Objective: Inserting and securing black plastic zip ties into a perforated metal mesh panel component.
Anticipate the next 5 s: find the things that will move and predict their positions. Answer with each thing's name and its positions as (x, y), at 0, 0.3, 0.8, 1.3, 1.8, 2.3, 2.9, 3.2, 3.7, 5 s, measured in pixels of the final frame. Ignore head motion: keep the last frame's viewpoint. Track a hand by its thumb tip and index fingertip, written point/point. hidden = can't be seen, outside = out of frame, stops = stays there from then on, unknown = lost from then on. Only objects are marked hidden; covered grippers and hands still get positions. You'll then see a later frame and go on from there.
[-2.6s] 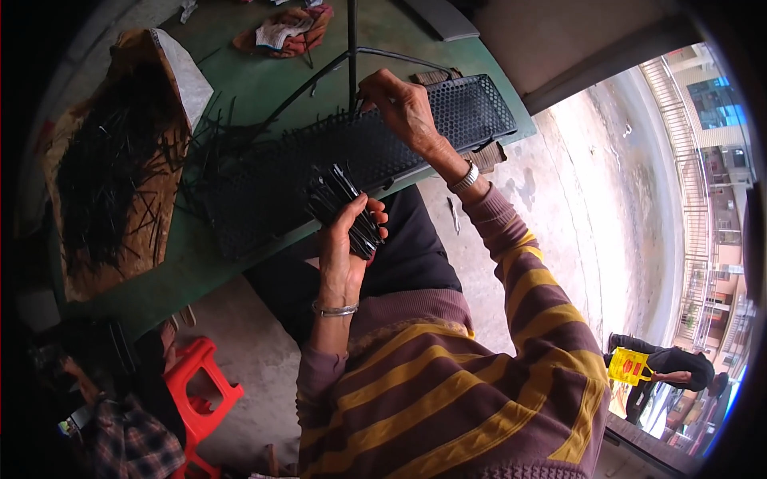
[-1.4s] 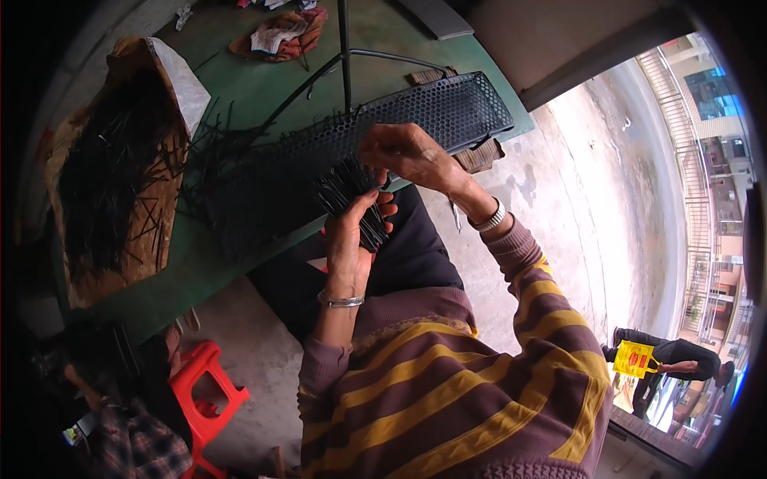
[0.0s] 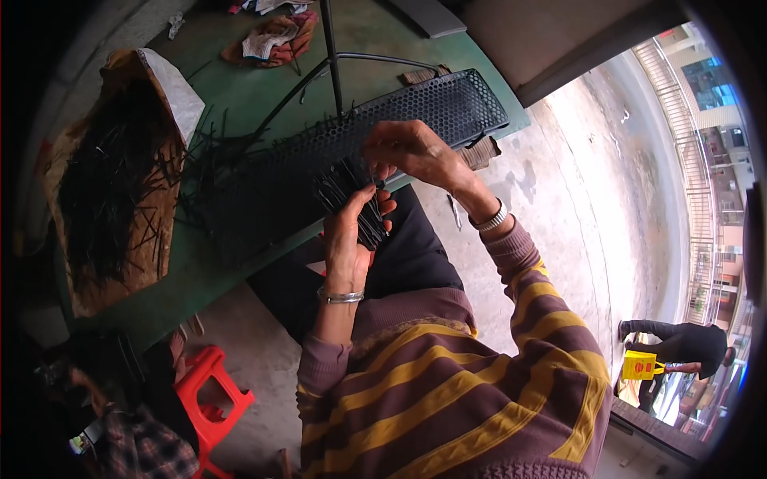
black zip tie: hidden hidden hidden (388, 134) (364, 107) hidden hidden hidden hidden hidden
left hand: (367, 186)/(372, 184) (365, 181)/(377, 187) (371, 181)/(376, 190) (367, 175)/(378, 181) (368, 183)/(375, 189) (375, 182)/(380, 194) (376, 177)/(382, 180) (373, 177)/(381, 182) (376, 180)/(383, 189) (374, 171)/(379, 174)
right hand: (370, 153)/(368, 154) (389, 88)/(387, 86) (362, 106)/(362, 101) (397, 104)/(394, 103) (382, 90)/(380, 88) (370, 106)/(375, 98) (401, 81)/(401, 80) (388, 82)/(388, 81) (386, 90)/(385, 90) (416, 83)/(416, 83)

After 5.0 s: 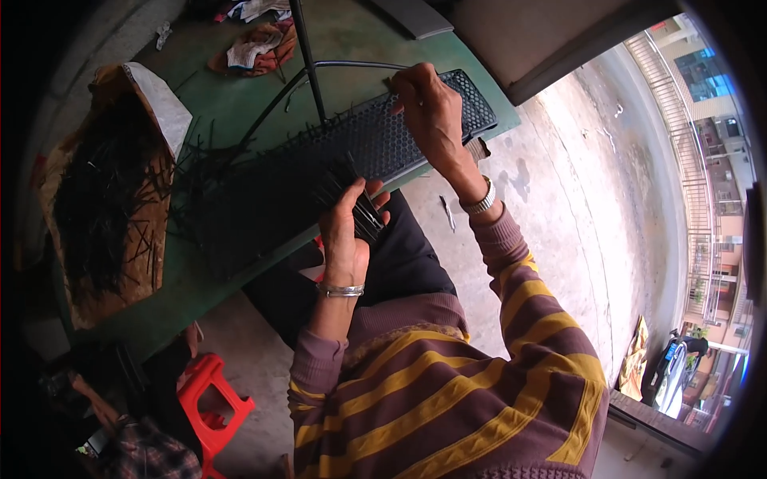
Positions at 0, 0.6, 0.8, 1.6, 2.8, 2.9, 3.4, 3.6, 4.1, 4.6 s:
bundle of black zip ties: (348, 200) (346, 191) (343, 193) (331, 196) (277, 226) (269, 233) (264, 251) (256, 255) (241, 265) (232, 272)
left hand: (359, 179)/(365, 181) (362, 180)/(366, 186) (361, 181)/(365, 186) (352, 182)/(358, 190) (296, 203)/(306, 200) (311, 235)/(302, 224) (286, 240)/(287, 232) (273, 245)/(278, 235) (254, 252)/(261, 243) (235, 256)/(243, 250)
right hand: (398, 87)/(398, 87) (362, 98)/(365, 95) (375, 117)/(375, 116) (380, 85)/(377, 86) (283, 180)/(284, 181) (281, 194)/(274, 189) (265, 219)/(262, 216) (260, 225)/(262, 223) (243, 237)/(247, 234) (206, 179)/(206, 175)

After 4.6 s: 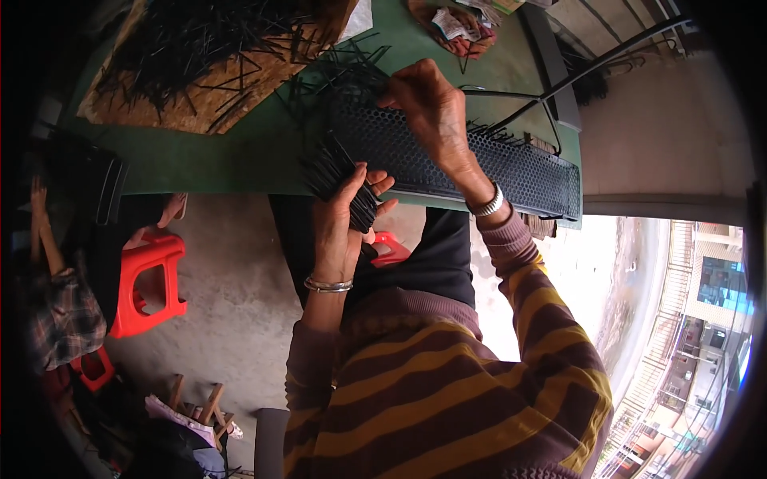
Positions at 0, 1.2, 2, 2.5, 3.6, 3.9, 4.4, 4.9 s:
left hand: (360, 166)/(365, 167) (357, 175)/(365, 188) (360, 176)/(364, 182) (359, 171)/(366, 183) (362, 172)/(369, 174) (376, 177)/(381, 183) (368, 176)/(374, 184) (369, 177)/(373, 179)
right hand: (395, 86)/(397, 83) (362, 86)/(361, 84) (348, 90)/(345, 83) (363, 123)/(358, 111) (401, 89)/(400, 89) (390, 81)/(392, 79) stops

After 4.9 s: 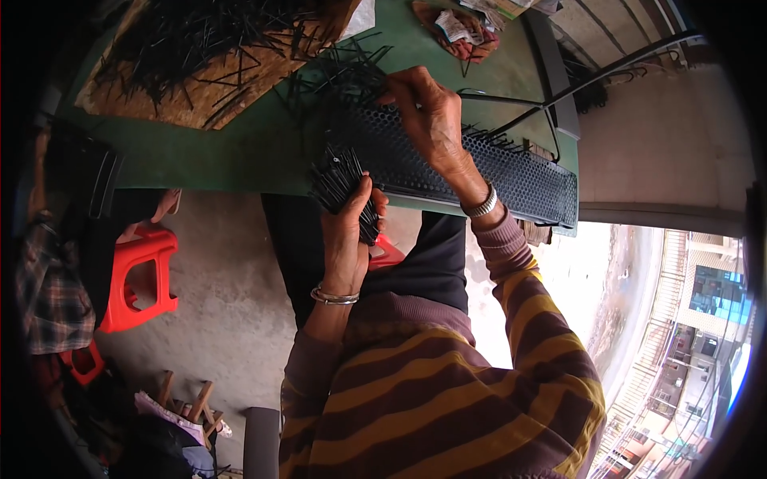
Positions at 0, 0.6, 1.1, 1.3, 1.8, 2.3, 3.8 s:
bundle of black zip ties: (343, 183) (347, 185) (346, 187) (344, 187) (346, 187) (348, 184) (376, 195)
left hand: (367, 178)/(370, 180) (370, 183)/(377, 188) (370, 182)/(372, 187) (368, 183)/(370, 189) (370, 184)/(374, 190) (368, 180)/(374, 188) (397, 190)/(403, 189)
right hand: (394, 85)/(394, 82) (394, 86)/(391, 83) (373, 83)/(367, 75) (372, 82)/(367, 73) (370, 94)/(363, 86) (372, 101)/(367, 87) (404, 92)/(408, 90)

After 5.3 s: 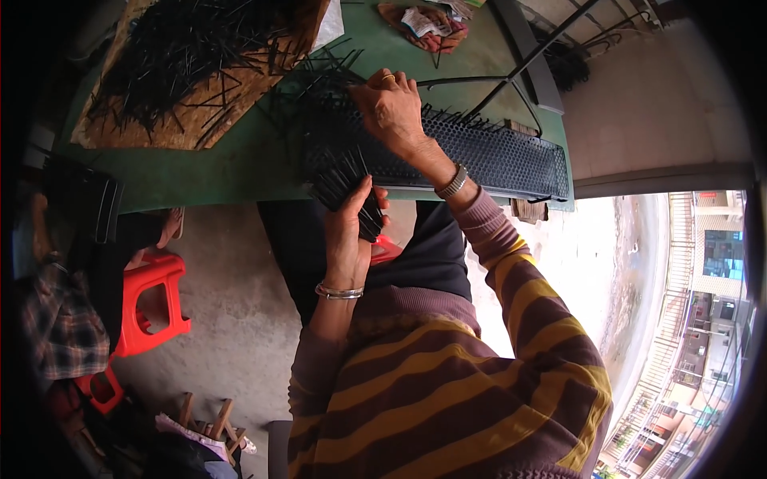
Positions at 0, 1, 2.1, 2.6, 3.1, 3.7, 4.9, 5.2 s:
bundle of black zip ties: (343, 183) (348, 179) (366, 195) (361, 192) (357, 188) (355, 188) (355, 190) (375, 194)
black zip tie: hidden hidden hidden hidden hidden hidden (399, 144) (381, 93)
left hand: (366, 178)/(371, 183) (376, 176)/(377, 175) (386, 184)/(390, 190) (387, 183)/(390, 189) (380, 184)/(385, 187) (377, 183)/(386, 189) (377, 178)/(381, 178) (393, 185)/(399, 188)
right hand: (359, 96)/(354, 89) (382, 152)/(382, 151) (391, 94)/(396, 91) (373, 90)/(374, 89) (370, 92)/(369, 90) (371, 97)/(366, 90) (416, 110)/(413, 108) (404, 90)/(403, 85)

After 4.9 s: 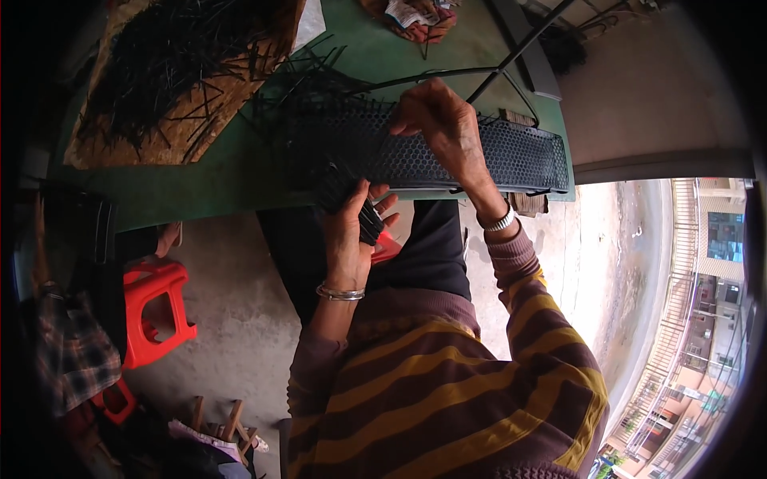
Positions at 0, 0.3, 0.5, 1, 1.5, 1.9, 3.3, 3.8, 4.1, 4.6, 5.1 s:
bundle of black zip ties: (343, 195) (363, 198) (360, 198) (359, 196) (353, 192) (350, 190) (356, 187) stops
black zip tie: (383, 146) (362, 93) (357, 94) hidden hidden hidden hidden hidden hidden hidden hidden
left hand: (365, 181)/(369, 181) (382, 188)/(388, 189) (380, 189)/(386, 190) (381, 189)/(382, 196) (371, 181)/(377, 186) (369, 180)/(377, 187) (375, 181)/(382, 187) (378, 182)/(385, 188) (379, 178)/(384, 184) (389, 178)/(394, 174) (383, 178)/(386, 174)
right hand: (399, 109)/(396, 107) (386, 87)/(385, 82) (381, 85)/(378, 82) (379, 91)/(377, 89) (362, 90)/(359, 85) (373, 95)/(368, 88) (381, 99)/(376, 91) (373, 92)/(370, 87) (379, 101)/(381, 96) (393, 157)/(385, 152) (405, 140)/(398, 139)

